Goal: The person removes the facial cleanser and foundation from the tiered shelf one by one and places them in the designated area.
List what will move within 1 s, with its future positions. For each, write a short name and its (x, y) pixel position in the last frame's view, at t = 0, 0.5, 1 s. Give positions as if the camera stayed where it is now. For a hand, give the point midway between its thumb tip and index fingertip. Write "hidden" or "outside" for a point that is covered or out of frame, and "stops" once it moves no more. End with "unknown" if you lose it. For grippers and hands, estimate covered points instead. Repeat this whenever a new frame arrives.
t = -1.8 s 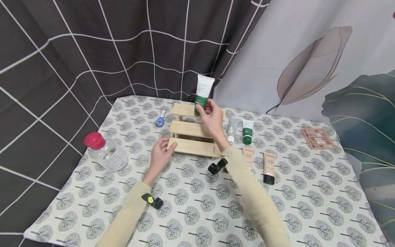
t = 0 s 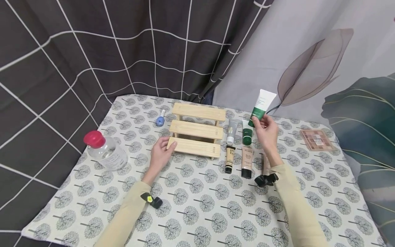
white and green facial cleanser tube: (262, 107) (269, 121) (269, 130)
right hand: (259, 116) (269, 128) (272, 137)

